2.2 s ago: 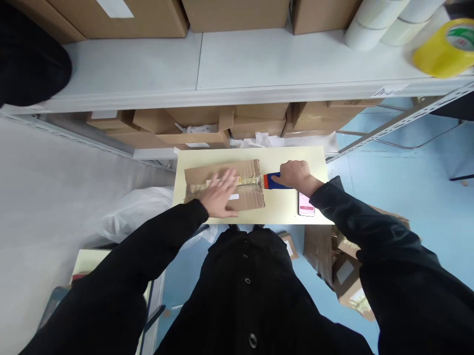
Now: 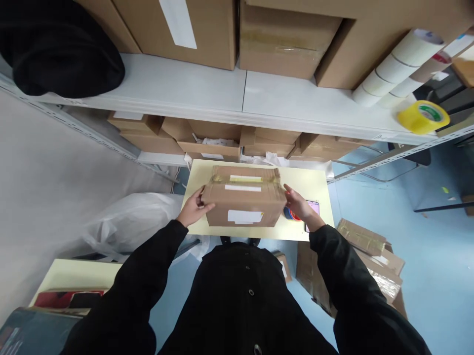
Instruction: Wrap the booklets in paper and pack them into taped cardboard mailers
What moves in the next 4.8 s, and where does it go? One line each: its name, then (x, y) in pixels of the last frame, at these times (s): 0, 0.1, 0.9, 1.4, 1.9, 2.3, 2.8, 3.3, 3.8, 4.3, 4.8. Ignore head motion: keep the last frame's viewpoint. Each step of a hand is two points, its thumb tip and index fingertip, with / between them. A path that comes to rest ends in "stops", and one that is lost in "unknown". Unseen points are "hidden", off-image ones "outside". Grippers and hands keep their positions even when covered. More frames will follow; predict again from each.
cardboard mailer box with white labels: (244, 196) (244, 198) (243, 203) (238, 203) stops
blue and orange tape dispenser: (290, 212) (290, 212) (290, 212) (290, 212) (300, 202) (307, 202) (340, 210) (351, 203) (338, 219) (318, 231) (308, 234)
left hand: (215, 206)/(209, 189) (213, 196)/(207, 184) (213, 182)/(212, 187) (211, 184)/(209, 192) (209, 183)/(204, 178) (243, 191)/(239, 183) (304, 195)/(295, 194) (303, 197)/(298, 196) (289, 192)/(282, 189) (273, 193)/(272, 189) (271, 194)/(269, 190)
right hand: (289, 191)/(281, 186) (292, 185)/(283, 182) (279, 197)/(274, 190) (270, 197)/(266, 191) (289, 205)/(290, 203) (287, 212)/(289, 213) (312, 231)/(307, 233) (321, 219)/(314, 230) (317, 225)/(307, 235) (301, 231)/(292, 239) (296, 232)/(290, 241)

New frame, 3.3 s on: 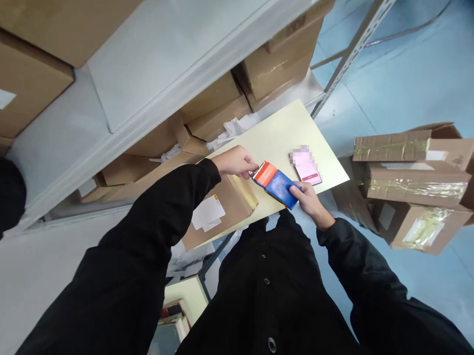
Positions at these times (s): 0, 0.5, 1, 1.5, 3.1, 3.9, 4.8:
cardboard mailer box with white labels: (216, 205) (216, 205) (216, 205) (216, 205) (215, 204) (213, 207) (212, 214)
blue and orange tape dispenser: (276, 184) (305, 183) (296, 200) (291, 205) (280, 206) (277, 208) (272, 194)
left hand: (259, 171)/(253, 174) (254, 164)/(246, 165) (243, 172)/(238, 170) (243, 173)/(237, 172) (237, 177)/(234, 175) (235, 194)/(236, 188) (220, 206)/(221, 183)
right hand: (290, 187)/(294, 198) (300, 186)/(296, 201) (289, 198)/(284, 211) (285, 202)/(283, 213) (274, 202)/(274, 214) (271, 204)/(273, 214) (276, 186)/(272, 193)

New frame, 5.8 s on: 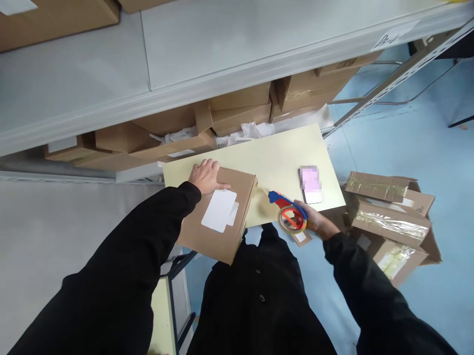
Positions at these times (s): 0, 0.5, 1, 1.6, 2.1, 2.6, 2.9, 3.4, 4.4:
cardboard mailer box with white labels: (218, 212) (224, 215) (228, 215) (216, 204) (213, 209) (218, 210) (217, 209) (211, 207) (227, 215)
blue and orange tape dispenser: (289, 211) (265, 190) (267, 197) (296, 225) (261, 189) (268, 192) (283, 202) (264, 200) (289, 199)
left hand: (230, 183)/(216, 171) (228, 218)/(243, 189) (231, 216)/(245, 187) (219, 199)/(218, 173) (218, 204)/(211, 176) (237, 205)/(240, 183) (234, 200)/(235, 180) (214, 180)/(198, 171) (226, 185)/(228, 174)
right hand: (293, 200)/(289, 207) (267, 178)/(268, 183) (272, 187)/(271, 195) (298, 214)/(297, 222) (262, 177)/(263, 183) (271, 182)/(272, 189) (285, 192)/(287, 197) (267, 189)/(267, 196) (288, 188)/(290, 195)

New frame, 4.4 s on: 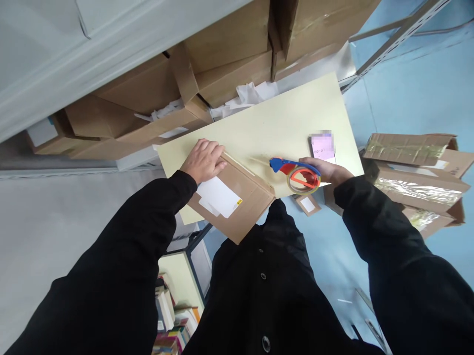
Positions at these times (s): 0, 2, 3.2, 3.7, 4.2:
cardboard mailer box with white labels: (228, 196) (209, 195) (202, 203) (202, 203) (209, 197)
blue and orange tape dispenser: (297, 174) (298, 168) outside outside outside
left hand: (224, 164)/(226, 151) (199, 169)/(195, 160) (233, 166)/(230, 152) (232, 172)/(223, 153) (183, 207)/(172, 189)
right hand: (296, 160)/(298, 168) (281, 160)/(298, 161) outside outside (265, 214)/(266, 171)

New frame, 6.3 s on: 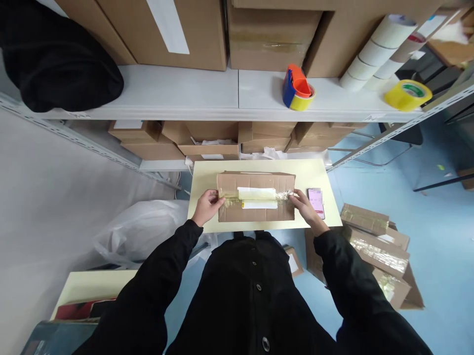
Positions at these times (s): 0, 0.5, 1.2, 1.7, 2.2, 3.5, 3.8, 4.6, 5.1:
cardboard mailer box with white labels: (256, 196) (255, 191) (271, 189) (439, 243) (463, 277) hidden hidden hidden hidden
left hand: (225, 199)/(219, 194) (226, 198)/(224, 190) (234, 200)/(231, 190) (393, 227)/(391, 215) (392, 248)/(403, 247) (231, 274)/(222, 262) (195, 339)/(188, 323) outside outside
right hand: (290, 196)/(288, 193) (289, 191)/(284, 194) (300, 210)/(296, 202) outside (448, 294)/(454, 299) (275, 212)/(271, 203) (237, 255)/(229, 246) (147, 352)/outside outside

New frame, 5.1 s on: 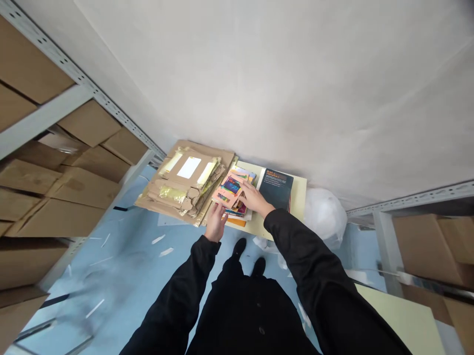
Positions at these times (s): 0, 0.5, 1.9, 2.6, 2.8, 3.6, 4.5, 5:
pink booklet with colorful cover: (229, 189) (229, 194) outside outside outside outside outside outside
left hand: (223, 202)/(224, 203) (224, 203)/(223, 204) outside outside outside outside outside outside
right hand: (240, 197)/(237, 184) (238, 196)/(239, 182) outside outside outside outside outside outside

